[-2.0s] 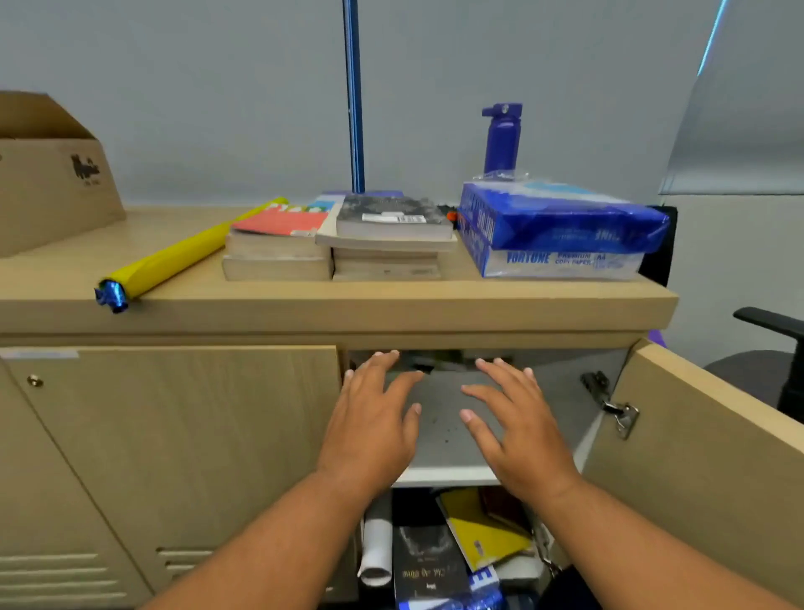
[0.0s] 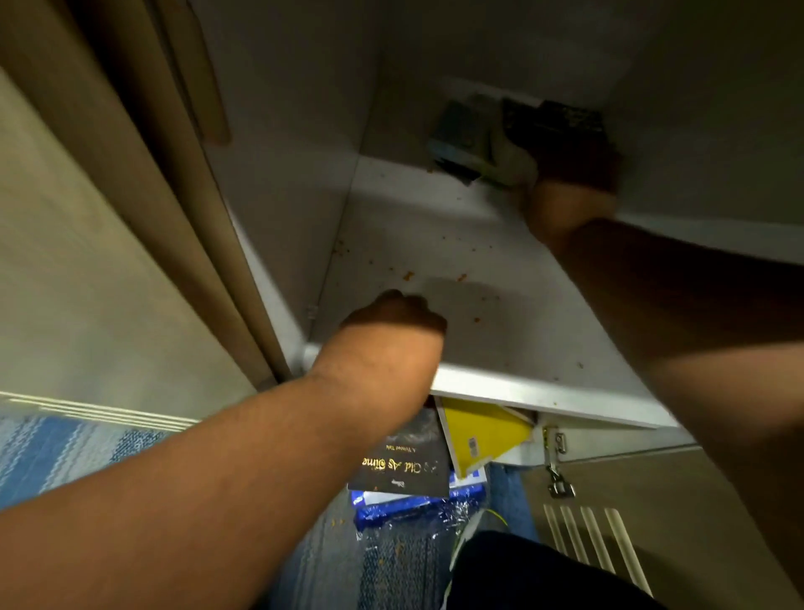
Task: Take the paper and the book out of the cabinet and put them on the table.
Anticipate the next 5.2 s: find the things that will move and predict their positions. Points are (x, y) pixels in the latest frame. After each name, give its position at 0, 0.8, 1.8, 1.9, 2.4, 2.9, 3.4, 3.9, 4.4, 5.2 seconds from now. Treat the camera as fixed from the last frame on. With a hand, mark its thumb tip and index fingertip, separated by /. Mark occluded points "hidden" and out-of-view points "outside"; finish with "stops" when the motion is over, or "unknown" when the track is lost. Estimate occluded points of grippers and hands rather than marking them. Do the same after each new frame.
black Unbirthday paperback: (553, 132) (520, 161) (589, 254) (640, 278) hidden hidden hidden hidden hidden hidden
left hand: (400, 371)/(420, 347) (496, 226)/(445, 190) (495, 283)/(474, 211) (511, 312)/(495, 215) unknown
right hand: (507, 171)/(531, 134) (538, 182)/(544, 166) (628, 332)/(657, 286) (681, 375)/(733, 315) unknown

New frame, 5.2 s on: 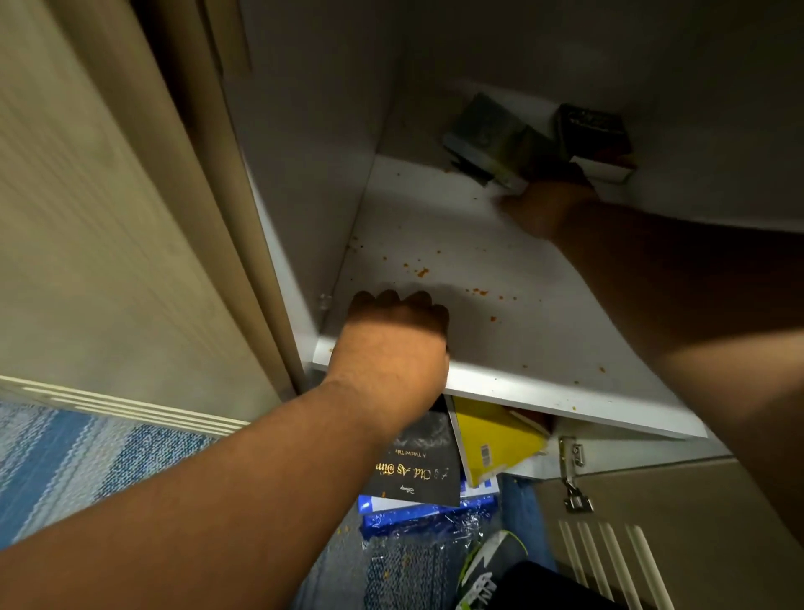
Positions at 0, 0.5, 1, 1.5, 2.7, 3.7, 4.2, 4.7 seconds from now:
blue and green Walking with God book: (498, 142) (470, 171) (442, 201) (574, 263) hidden hidden hidden hidden
left hand: (437, 333)/(424, 318) (443, 331)/(428, 315) (441, 349)/(424, 334) (476, 346)/(480, 256) unknown

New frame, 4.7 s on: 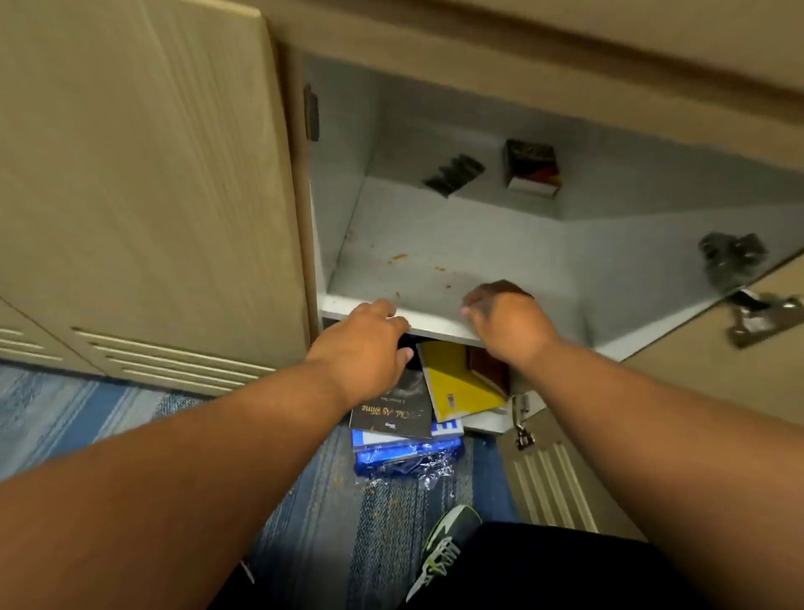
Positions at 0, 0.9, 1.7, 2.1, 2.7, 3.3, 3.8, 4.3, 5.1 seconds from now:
white book with pen pictures: (433, 161) (437, 158) (452, 223) (476, 204) (478, 247) (515, 246) hidden hidden hidden
left hand: (411, 346)/(405, 322) (410, 301)/(402, 301) (411, 298)/(400, 306) (454, 234)/(437, 219) (416, 279)/(425, 264) (422, 275)/(449, 250) unknown
right hand: (463, 309)/(463, 306) (431, 202)/(455, 186) (460, 227)/(487, 229) (497, 238)/(500, 234) (484, 282)/(489, 261) (505, 293)/(516, 280) outside unknown

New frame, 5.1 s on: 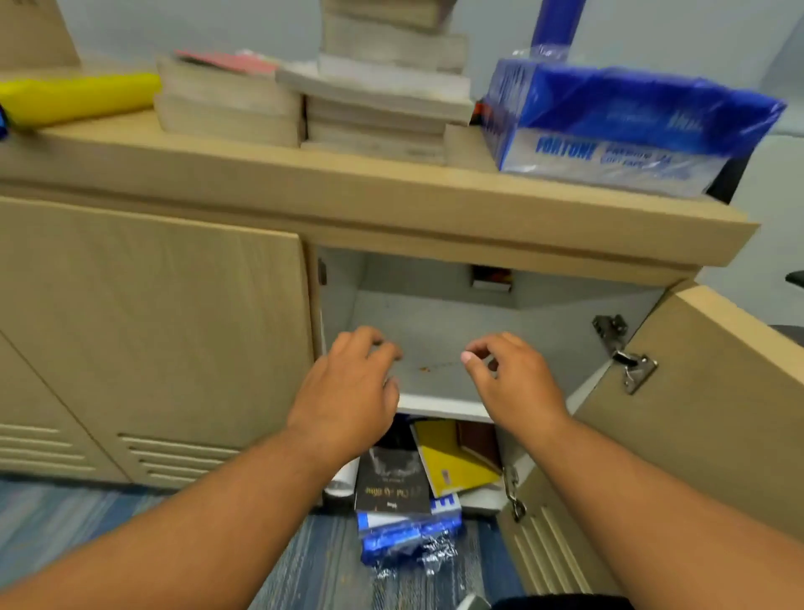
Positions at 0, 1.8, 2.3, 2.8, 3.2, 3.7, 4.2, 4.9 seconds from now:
Oxford Colour Thesaurus: (491, 278) (470, 272) (461, 281) (461, 316) (461, 330) (478, 343) (472, 348) (489, 286)
left hand: (397, 376)/(400, 347) (405, 392)/(416, 369) (405, 391)/(417, 372) (405, 392)/(416, 373) (450, 298)/(442, 321) (469, 324)/(467, 296) (450, 361)/(448, 340) (444, 300)/(448, 253)
right hand: (466, 350)/(466, 352) (449, 298)/(475, 263) (442, 294)/(460, 285) (437, 319)/(479, 301) (443, 347)/(477, 307) (466, 358)/(487, 325) (472, 374)/(481, 356) (492, 323)/(507, 292)

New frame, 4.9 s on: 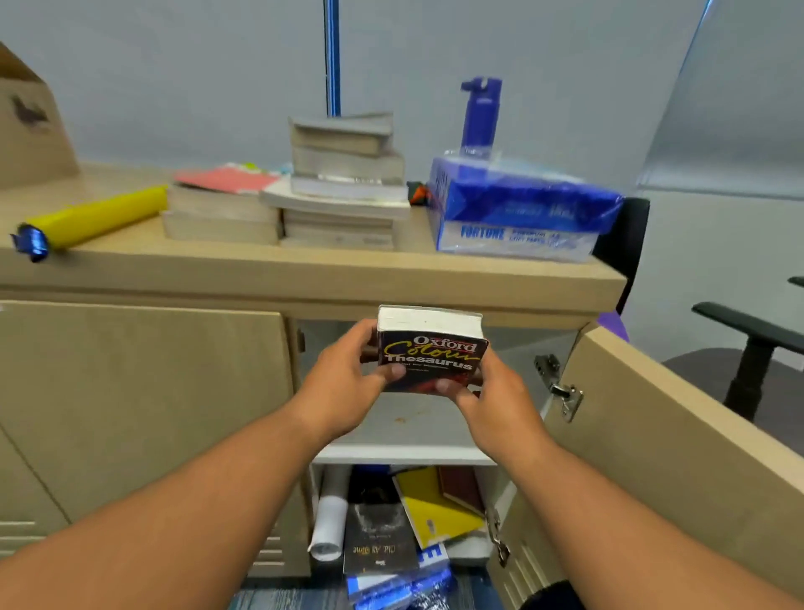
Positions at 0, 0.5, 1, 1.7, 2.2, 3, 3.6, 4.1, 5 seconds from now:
Oxford Colour Thesaurus: (430, 351) (385, 56) (356, 113) (359, 123) stops
dark As Old As Time book: (378, 531) (378, 531) (378, 531) (378, 531) (378, 531) (380, 524) (385, 538) (391, 529) (349, 90)
left hand: (400, 364)/(399, 329) (349, 115)/(312, 20) (323, 79)/(327, 106) (394, 220)/(396, 198) (384, 443)/(392, 415) (365, 555)/(349, 543) (378, 560)/(370, 566) (377, 565)/(365, 530) (309, 161)/(270, 77)
right hand: (439, 378)/(448, 353) (389, 111)/(414, 94) (385, 93)/(388, 119) (422, 193)/(419, 193) (430, 425)/(430, 396) (400, 548)/(412, 542) (403, 549)/(409, 550) (420, 582)/(428, 545) (391, 147)/(426, 99)

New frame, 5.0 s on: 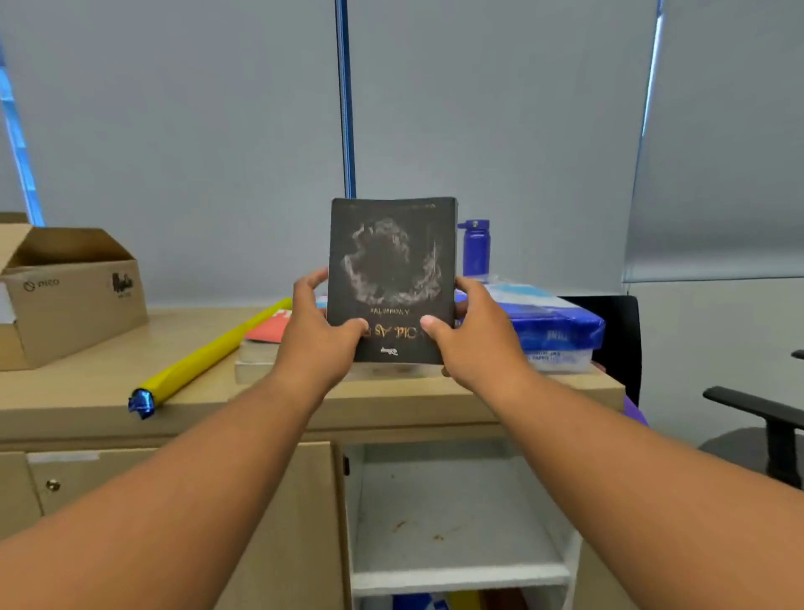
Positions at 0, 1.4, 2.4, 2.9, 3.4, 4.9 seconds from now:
dark As Old As Time book: (391, 280) (277, 335) stops
yellow notebook: (464, 600) (464, 600) outside outside outside (541, 241)
left hand: (361, 327)/(333, 273) (406, 497)/(406, 499) outside outside outside (490, 311)/(472, 243)
right hand: (423, 315)/(444, 277) (477, 530)/(459, 502) outside outside outside (567, 272)/(580, 255)

